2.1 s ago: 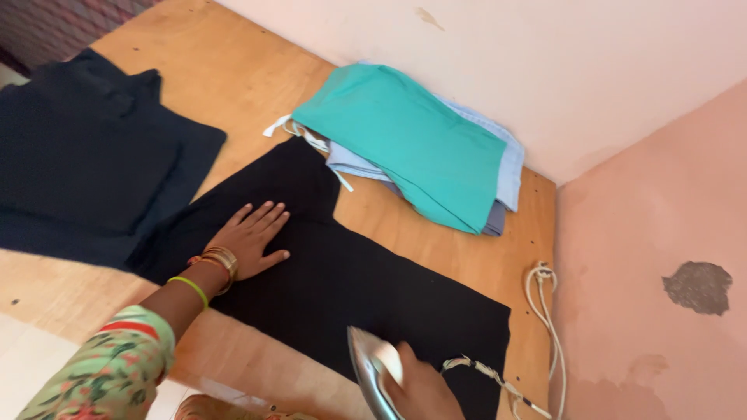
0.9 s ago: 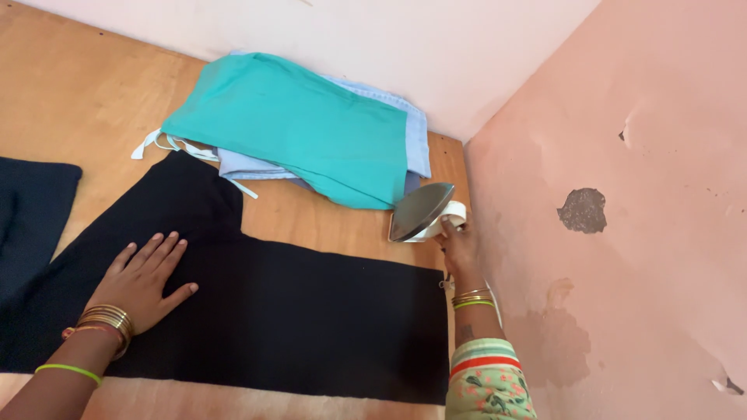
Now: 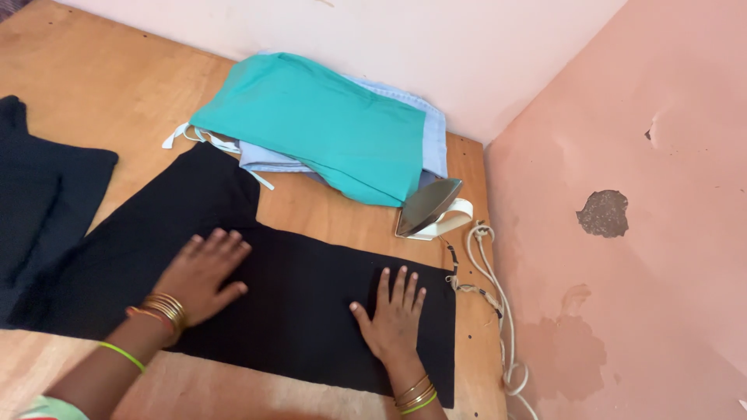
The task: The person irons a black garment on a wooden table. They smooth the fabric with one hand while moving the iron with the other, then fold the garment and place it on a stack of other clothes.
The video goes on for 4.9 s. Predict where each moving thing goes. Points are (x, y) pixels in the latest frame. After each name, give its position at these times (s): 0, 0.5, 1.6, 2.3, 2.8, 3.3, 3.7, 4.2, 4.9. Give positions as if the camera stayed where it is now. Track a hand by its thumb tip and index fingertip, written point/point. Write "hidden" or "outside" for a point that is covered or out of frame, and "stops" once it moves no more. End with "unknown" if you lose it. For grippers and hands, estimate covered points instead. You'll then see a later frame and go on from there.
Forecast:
metal iron with white handle: (432, 210) (432, 210) (432, 210) (432, 210) (432, 210) (432, 210) (432, 210) (418, 209) (250, 342)
black short-sleeved garment: (251, 286) (272, 313) (307, 332) (311, 332) (298, 332) (289, 316) stops
left hand: (242, 286)/(241, 245) (278, 335)/(281, 290) (283, 262)/(275, 226) (320, 238)/(328, 231) (263, 309)/(246, 265) (248, 338)/(232, 282) (247, 379)/(250, 327) (247, 362)/(256, 332) outside/(187, 411)
right hand: (353, 303)/(390, 269) (375, 348)/(406, 310) (350, 358)/(377, 319) (351, 352)/(375, 317) (351, 356)/(382, 321) (384, 331)/(408, 309) (453, 234)/(476, 219) (431, 211)/(446, 209) (268, 339)/(281, 317)

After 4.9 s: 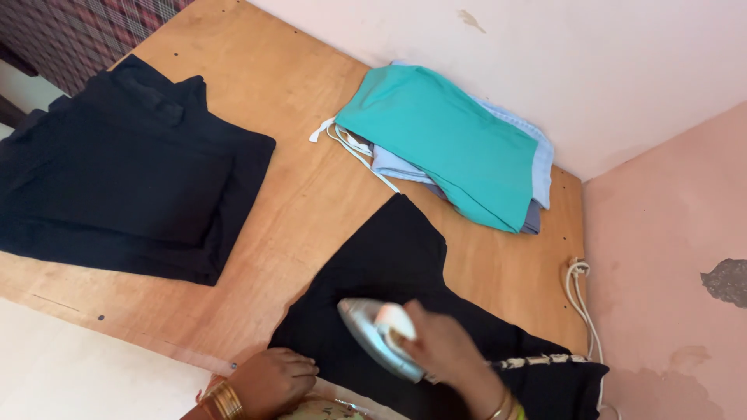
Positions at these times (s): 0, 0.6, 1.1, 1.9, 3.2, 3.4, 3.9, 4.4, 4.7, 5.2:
metal iron with white handle: (381, 336) (335, 347) (445, 373) (381, 281) (350, 264) (361, 241) (407, 222) (427, 290) (424, 268) (431, 227)
left hand: (302, 394)/(307, 382) (324, 315)/(331, 298) (365, 352)/(375, 310) (342, 371)/(362, 365) (336, 365)/(353, 354) (337, 362)/(353, 354) (342, 372)/(352, 351) (374, 354)/(377, 306) (370, 356)/(373, 306) (367, 348)/(371, 302)
right hand: (398, 337)/(410, 320) (339, 350)/(347, 328) (454, 362)/(474, 357) (384, 261)/(402, 268) (358, 235)/(374, 248) (373, 209)/(389, 222) (424, 189)/(424, 195) (433, 267)/(452, 264) (433, 238)/(447, 251) (440, 200)/(453, 203)

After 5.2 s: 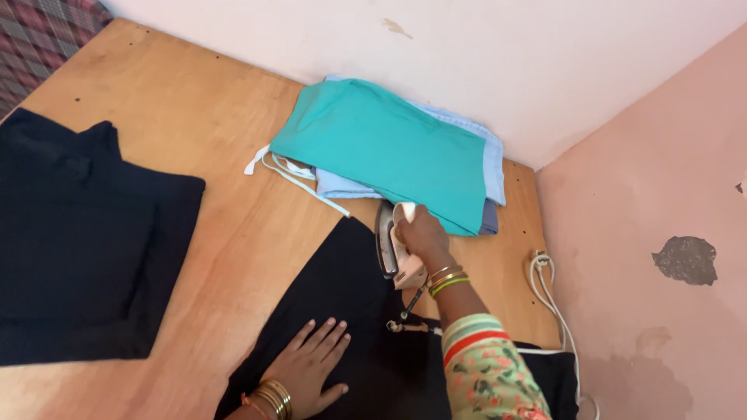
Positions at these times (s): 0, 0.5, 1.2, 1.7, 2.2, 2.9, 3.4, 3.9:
metal iron with white handle: (396, 245) (377, 317) (354, 265) (364, 283) (555, 404) (385, 417) (332, 397) outside
left hand: (344, 388)/(343, 335) (343, 390)/(340, 346) (345, 387)/(341, 351) (340, 380)/(342, 342) (335, 377)/(337, 344) (302, 344)/(303, 313) (296, 337)/(301, 313) (299, 343)/(295, 318)
right hand: (401, 217)/(416, 215) (378, 300)/(392, 287) (352, 234)/(371, 238) (359, 246)/(380, 246) (568, 408)/(584, 384) outside/(403, 407) (346, 405)/(357, 386) outside/(487, 418)

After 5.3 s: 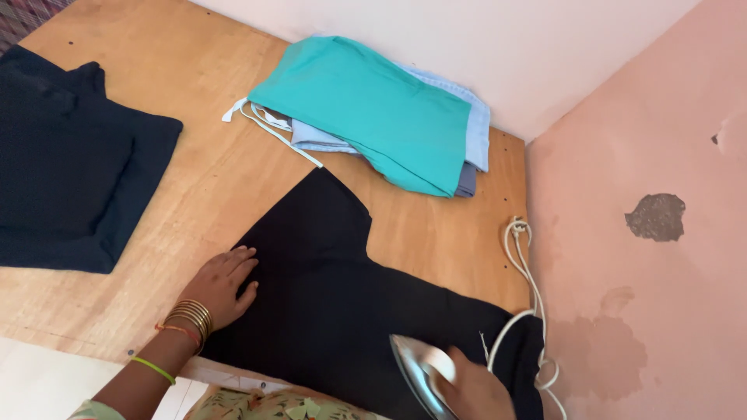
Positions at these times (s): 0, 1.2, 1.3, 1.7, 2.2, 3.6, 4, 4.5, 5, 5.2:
metal iron with white handle: (425, 371) (336, 340) (340, 343) (345, 343) (346, 340) (333, 242) (301, 235) (297, 235) (450, 249) (481, 214)
left hand: (253, 284)/(252, 260) (348, 224)/(356, 201) (345, 226)/(356, 204) (344, 212)/(352, 190) (355, 235)/(371, 221) (276, 230)/(274, 203) (266, 225)/(264, 199) (258, 220)/(250, 193) (264, 223)/(250, 203) (264, 223)/(250, 203)
right hand: (437, 374)/(450, 361) (347, 351)/(359, 335) (352, 354)/(363, 339) (357, 360)/(364, 341) (358, 353)/(369, 338) (340, 240)/(357, 231) (310, 230)/(318, 224) (309, 231)/(312, 221) (459, 249)/(466, 235) (494, 219)/(506, 208)

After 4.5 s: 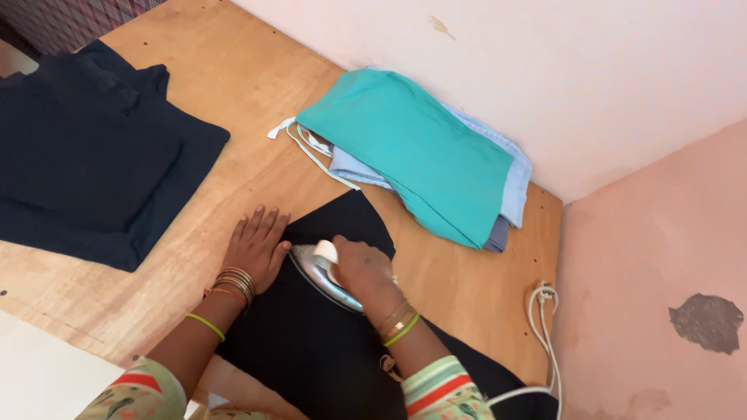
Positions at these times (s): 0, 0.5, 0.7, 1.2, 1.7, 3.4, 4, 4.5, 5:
metal iron with white handle: (324, 272) (475, 309) (511, 280) (512, 269) (511, 273) (519, 277) stops
black short-sleeved garment: (338, 338) (338, 338) (338, 338) (338, 338) (338, 338) (270, 321) (267, 309) (273, 324) (263, 335)
left hand: (287, 243)/(284, 214) (292, 247)/(282, 224) (292, 247)/(282, 224) (291, 247)/(280, 223) (287, 250)/(276, 225) (159, 262)/(137, 241) (346, 366)/(366, 327) outside outside
right hand: (335, 265)/(340, 255) (486, 314)/(496, 300) (530, 291)/(544, 281) (539, 283)/(541, 273) (529, 306)/(551, 292) outside outside outside outside

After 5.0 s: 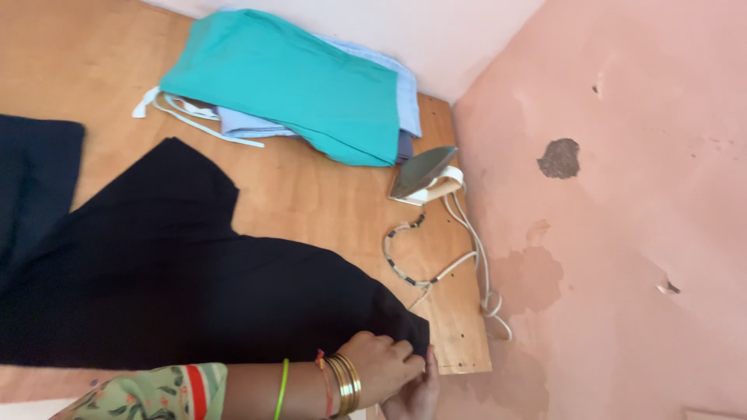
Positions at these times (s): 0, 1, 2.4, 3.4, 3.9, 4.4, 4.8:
black short-sleeved garment: (204, 286) (241, 266) (237, 281) (250, 288) (259, 294) (252, 294) (236, 284)
left hand: (405, 374)/(405, 366) (394, 325)/(398, 299) (141, 201)/(154, 187) (112, 297)/(105, 275) (155, 256)/(140, 217) (121, 237)/(126, 215) (110, 209)/(106, 192)
right hand: (430, 347)/(397, 338) (441, 252)/(440, 251) (443, 264)/(444, 251) (442, 295)/(435, 278) (413, 291)/(441, 276) (434, 289)/(439, 281) (429, 282)/(431, 274)

